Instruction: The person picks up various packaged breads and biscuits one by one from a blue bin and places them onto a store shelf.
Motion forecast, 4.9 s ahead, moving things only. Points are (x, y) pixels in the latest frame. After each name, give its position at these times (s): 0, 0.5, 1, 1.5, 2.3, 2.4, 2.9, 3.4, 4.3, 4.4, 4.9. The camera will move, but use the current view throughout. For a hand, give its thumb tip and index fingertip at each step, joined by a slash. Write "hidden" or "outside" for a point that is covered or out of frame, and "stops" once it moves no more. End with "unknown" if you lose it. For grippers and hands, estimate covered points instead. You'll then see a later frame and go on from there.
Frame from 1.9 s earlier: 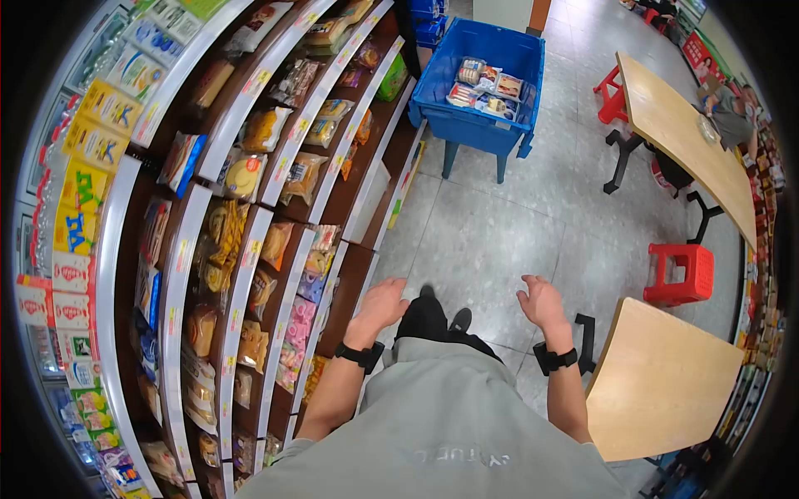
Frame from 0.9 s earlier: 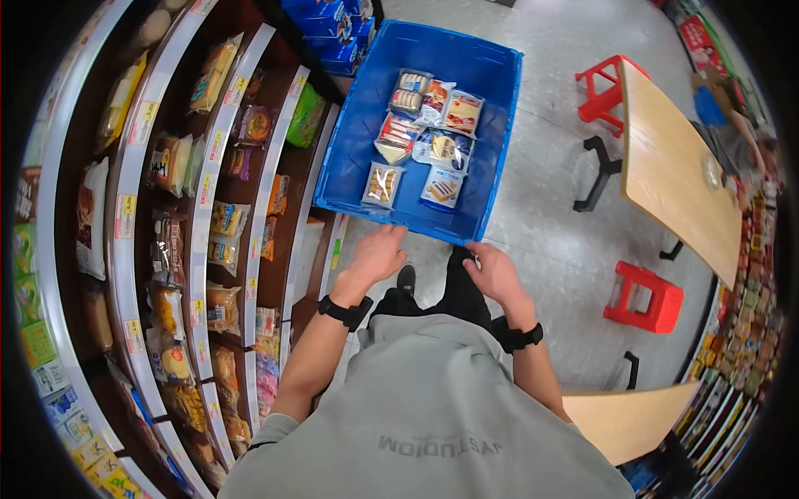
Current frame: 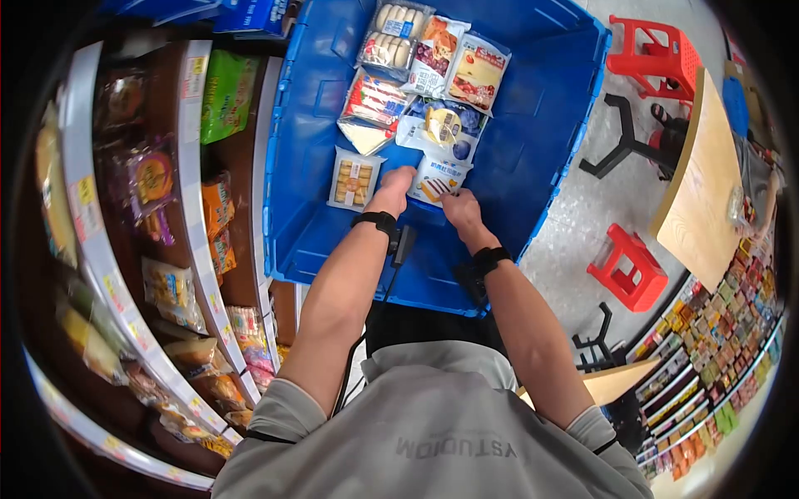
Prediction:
white and blue toast bread packet: (438, 181) (443, 177) (423, 177) (411, 186) (428, 352) (409, 366) (378, 437) (366, 440) (328, 472) (324, 476) (308, 482)
left hand: (415, 167)/(407, 172) (424, 174)/(418, 170) (425, 187)/(410, 172) (412, 197)/(409, 177) (435, 408)/(404, 369) (422, 406)/(391, 381) (391, 458)/(374, 447) (376, 458)/(364, 450) (337, 483)/(330, 477) (335, 488)/(327, 481) (320, 493)/(309, 488)
right hand: (442, 193)/(457, 192) (432, 189)/(454, 186) (421, 189)/(430, 187) (441, 172)/(456, 168) (427, 333)/(415, 315) (401, 364)/(393, 349) (360, 443)/(357, 435) (348, 444)/(349, 438) (314, 477)/(316, 473) (310, 480)/(312, 476) (298, 487)/(296, 482)

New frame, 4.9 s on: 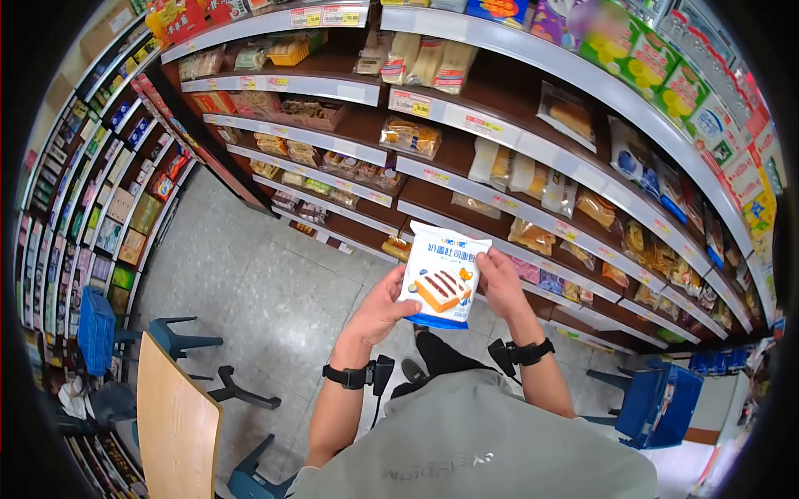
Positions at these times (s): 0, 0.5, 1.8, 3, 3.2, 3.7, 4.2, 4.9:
white and blue toast bread packet: (442, 276) (390, 188) (482, 272) (647, 299) (658, 275) (669, 242) (674, 205) (677, 206)
left hand: (423, 307)/(423, 270) (373, 212)/(368, 180) (470, 276)/(482, 258) (645, 300)/(648, 287) (662, 281)/(660, 259) (679, 252)/(667, 224) (685, 224)/(678, 193) (673, 222)/(680, 207)
right hand: (476, 255)/(464, 248) (421, 155)/(407, 154) (507, 280)/(510, 265) (659, 308)/(659, 300) (679, 288)/(678, 273) (687, 272)/(691, 247) (690, 232)/(690, 216) (686, 243)/(694, 235)

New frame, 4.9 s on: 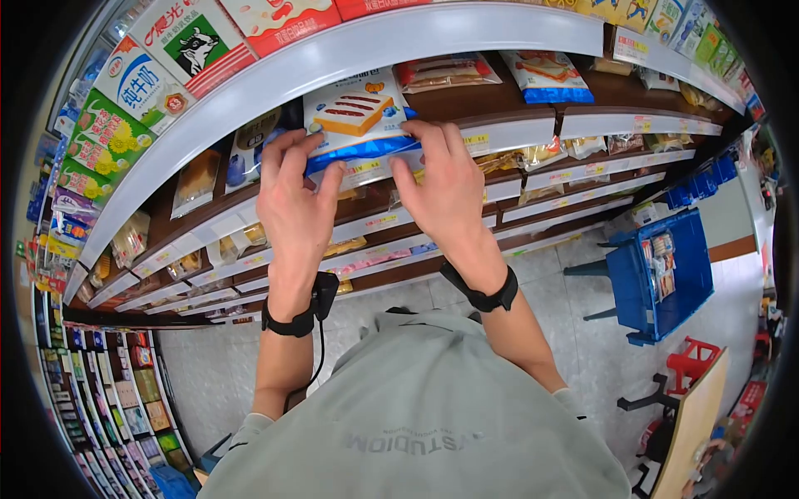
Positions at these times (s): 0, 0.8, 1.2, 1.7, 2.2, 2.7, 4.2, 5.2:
white and blue toast bread packet: (357, 120) (358, 104) stops
white tray pack of golden biscuits: hidden hidden hidden hidden hidden hidden (642, 262) (630, 272)
left hand: (333, 167)/(321, 139) (336, 135)/(323, 108) (356, 173)/(349, 145) (496, 275)/(501, 254) (493, 367)/(501, 345) (554, 399)/(562, 376) (649, 253)/(643, 257) (634, 265)/(626, 264)
right hand: (400, 161)/(412, 131) (398, 123)/(420, 89) (455, 173)/(473, 130) (542, 273)/(543, 257) (550, 376)/(552, 366) (589, 392)/(589, 382) (665, 277)/(659, 276) (635, 275)/(629, 278)

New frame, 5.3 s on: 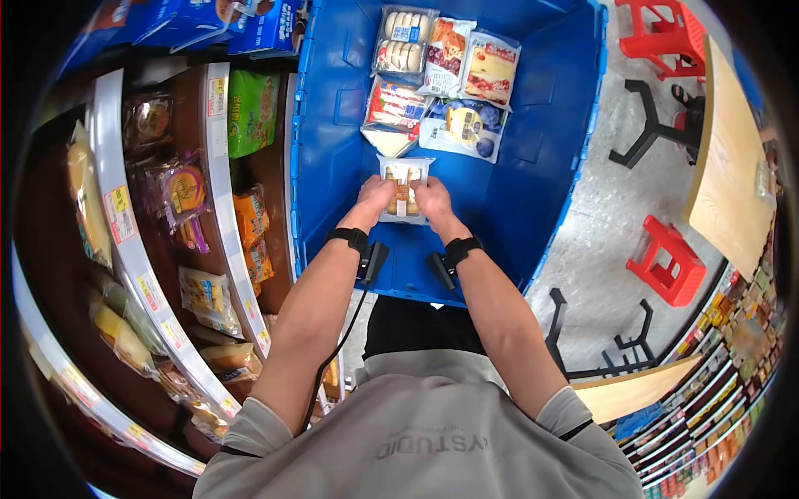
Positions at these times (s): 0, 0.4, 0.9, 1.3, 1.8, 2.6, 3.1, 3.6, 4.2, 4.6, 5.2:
white tray pack of golden biscuits: (404, 190) (418, 184) (464, 264) (428, 394) (407, 467) (344, 474) (374, 479) (350, 492) outside outside outside
left hand: (390, 184)/(387, 182) (393, 182)/(396, 184) (387, 295)/(423, 255) (377, 424)/(391, 382) (387, 481)/(386, 464) (352, 486)/(342, 471) (388, 487)/(379, 478) outside/(352, 493) outside outside outside
right hand: (413, 181)/(419, 181) (433, 173)/(433, 164) (483, 231)/(466, 206) (418, 402)/(404, 376) (402, 482)/(393, 457) unknown

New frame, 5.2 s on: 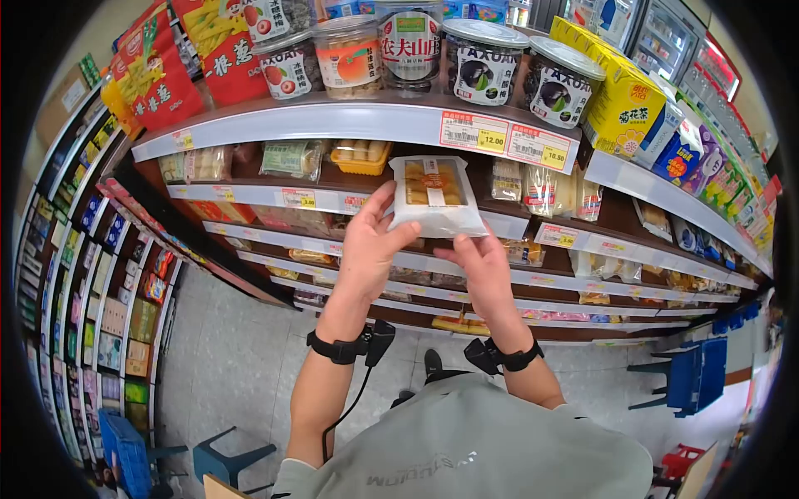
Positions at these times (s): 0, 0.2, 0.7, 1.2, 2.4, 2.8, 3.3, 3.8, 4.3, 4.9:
white tray pack of golden biscuits: (433, 193) (428, 182) (435, 169) (438, 171) (438, 171) (438, 171) hidden hidden hidden hidden
left hand: (421, 225)/(397, 182) (405, 199)/(387, 176) (413, 185)/(394, 172) (402, 216)/(401, 205) (527, 441)/(538, 430) (591, 476)/(600, 466) (647, 437)/(652, 432) (678, 421)/(680, 420) (705, 393)/(706, 390) (717, 380)/(717, 380)
right hand: (457, 232)/(455, 209) (456, 221)/(465, 198) (457, 211)/(458, 182) (469, 280)/(466, 263) (546, 463)/(551, 452) (591, 498)/(597, 490) (629, 465)/(633, 461) (665, 444)/(666, 442) (700, 417)/(700, 414) (714, 390)/(713, 390)

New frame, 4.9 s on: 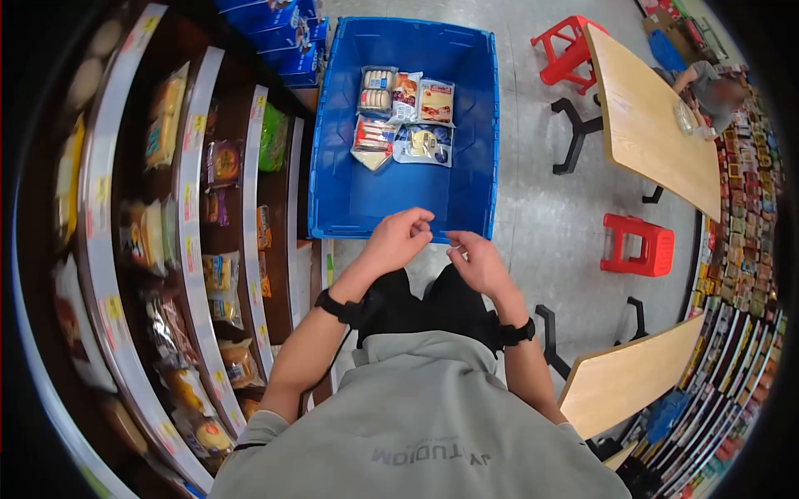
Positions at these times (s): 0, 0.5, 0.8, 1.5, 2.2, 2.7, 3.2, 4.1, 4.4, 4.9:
wrapped triangular sandwich with red label: (371, 158) (371, 158) (371, 158) (373, 158) (381, 155) (411, 150) (407, 270) (392, 496) outside outside
left hand: (426, 234)/(427, 216) (392, 158)/(387, 166) (367, 153)/(361, 167) (366, 145)/(360, 159) (375, 146)/(367, 148) (417, 159)/(390, 140) (416, 295)/(379, 255) (417, 490)/(388, 495) outside outside
right hand: (451, 251)/(451, 236) (424, 167)/(422, 168) (401, 159)/(402, 167) (381, 155)/(380, 161) (397, 158)/(390, 158) (453, 148)/(438, 140) (463, 241)/(434, 234) (385, 497)/(365, 490) outside outside

